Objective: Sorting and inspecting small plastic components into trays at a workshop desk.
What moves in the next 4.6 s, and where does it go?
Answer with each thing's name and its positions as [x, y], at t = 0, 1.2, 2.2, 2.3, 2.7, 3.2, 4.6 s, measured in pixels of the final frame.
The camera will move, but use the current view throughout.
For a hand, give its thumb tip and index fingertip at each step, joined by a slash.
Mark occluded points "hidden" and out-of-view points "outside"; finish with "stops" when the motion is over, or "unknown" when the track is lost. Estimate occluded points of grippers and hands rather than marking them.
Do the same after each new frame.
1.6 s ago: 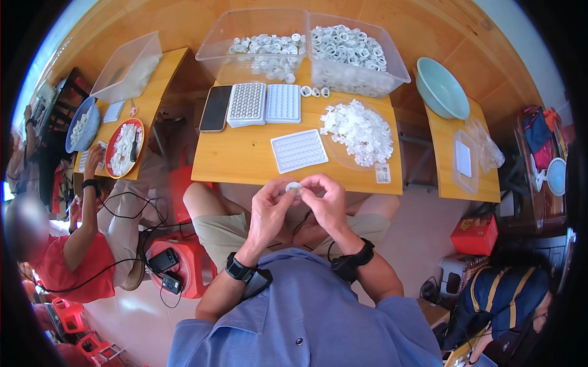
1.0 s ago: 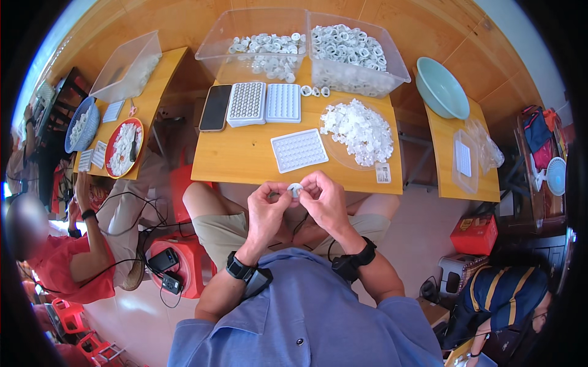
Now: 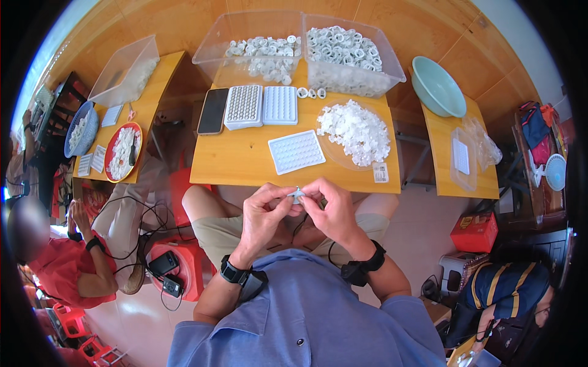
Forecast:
white round plastic component: [297, 195] [280, 190] hidden hidden hidden hidden hidden
white round plastic housing: [311, 94] [311, 94] [310, 105] [307, 106] [306, 105] [285, 150] [280, 150]
white plastic cell tray: [297, 151] [297, 151] [297, 151] [297, 151] [297, 151] [297, 151] [315, 124]
left hand: [289, 199]/[294, 189] [276, 191]/[274, 185] [255, 206]/[259, 205] [258, 205]/[262, 204] [278, 206]/[281, 205] [266, 192]/[274, 183] [275, 151]/[278, 145]
right hand: [304, 196]/[306, 192] [287, 186]/[289, 183] [323, 104]/[321, 102] [323, 105]/[321, 103] [313, 106]/[312, 101] [296, 155]/[293, 151] [330, 141]/[331, 139]

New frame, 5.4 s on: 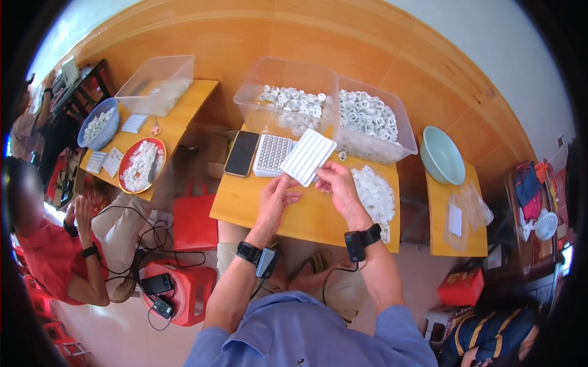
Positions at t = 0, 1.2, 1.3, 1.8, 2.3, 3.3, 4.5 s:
white plastic cell tray: [308, 157] [271, 154] [271, 154] [273, 154] [271, 154] [276, 152] [302, 190]
white plastic cell tray: [272, 153] hidden hidden hidden hidden [275, 156] [305, 186]
left hand: [288, 179]/[292, 175] [258, 167]/[256, 173] [258, 168]/[251, 168] [269, 171]/[255, 162] [268, 171]/[254, 163] [252, 164]/[255, 168] [268, 196]/[267, 190]
right hand: [319, 170]/[317, 168] [287, 146]/[289, 140] [289, 145]/[289, 140] [289, 145]/[283, 138] [285, 140]/[285, 131] [287, 147]/[284, 144] [311, 196]/[314, 189]

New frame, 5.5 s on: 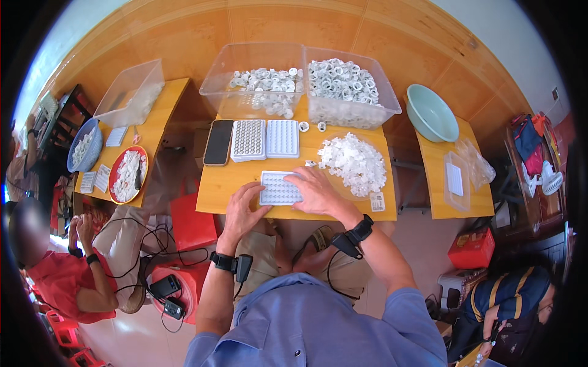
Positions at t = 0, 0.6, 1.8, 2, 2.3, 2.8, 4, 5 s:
white plastic cell tray: [281, 187] [283, 164] [285, 135] stops
left hand: [268, 207]/[263, 189] [259, 196]/[246, 172] [238, 184]/[240, 183] [237, 185]/[240, 183] [238, 185]/[241, 184] [240, 187]/[243, 186] [325, 338]/[342, 298] [279, 303]/[294, 294]
right hand: [295, 204]/[289, 178] [302, 184]/[296, 172] [298, 137]/[299, 141] [297, 146]/[301, 135] [291, 155]/[290, 140] [348, 280]/[332, 268] [301, 327]/[293, 314] [294, 324]/[272, 309]

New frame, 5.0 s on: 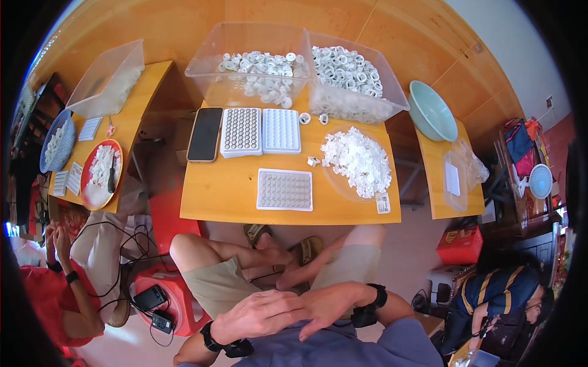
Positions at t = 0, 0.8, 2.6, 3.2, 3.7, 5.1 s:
white round plastic housing: [313, 161] [313, 161] [289, 250] [287, 246] [282, 243] [289, 248]
left hand: [289, 320]/[307, 313] [286, 278]/[285, 276] [278, 241]/[282, 236] [276, 246]/[281, 234] [271, 244]/[277, 232] [279, 248]/[283, 237]
right hand: [306, 340]/[279, 326] [321, 165]/[321, 160] [292, 253]/[282, 237] [315, 203]/[315, 198] [313, 199]/[312, 196] [296, 245]/[296, 244]

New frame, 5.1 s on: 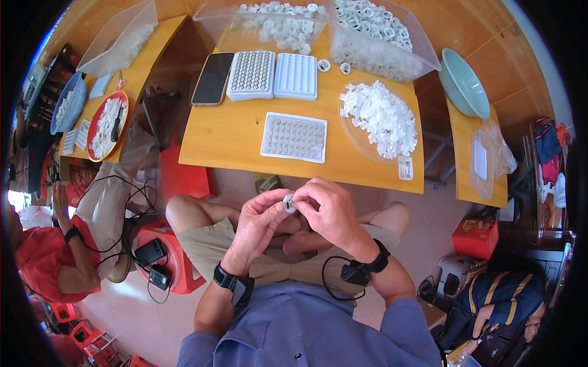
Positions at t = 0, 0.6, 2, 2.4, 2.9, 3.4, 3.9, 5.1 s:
right hand: [299, 202]/[299, 200] [318, 151]/[317, 149] [294, 196]/[294, 195] [293, 200]/[294, 198] [296, 200]/[299, 194] [293, 205]/[296, 194] [296, 203]/[298, 193] [376, 128]/[376, 128]

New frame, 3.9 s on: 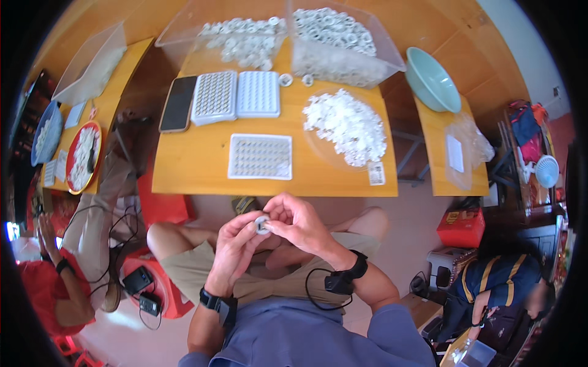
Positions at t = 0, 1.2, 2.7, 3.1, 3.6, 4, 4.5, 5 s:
small white plastic cover: hidden hidden [280, 211] [273, 213] [274, 222] stops
left hand: [254, 223]/[262, 213] [242, 222]/[253, 209] [259, 222]/[267, 211] [270, 226]/[268, 211] [268, 225]/[271, 218] [259, 225]/[267, 212] [260, 225]/[268, 212] [265, 225]/[271, 211]
right hand: [269, 221]/[270, 212] [344, 138]/[344, 137] [288, 208]/[281, 206] [280, 215]/[276, 209] [278, 218]/[278, 216] [280, 224]/[277, 220] [278, 223]/[277, 219] [280, 222]/[279, 216]

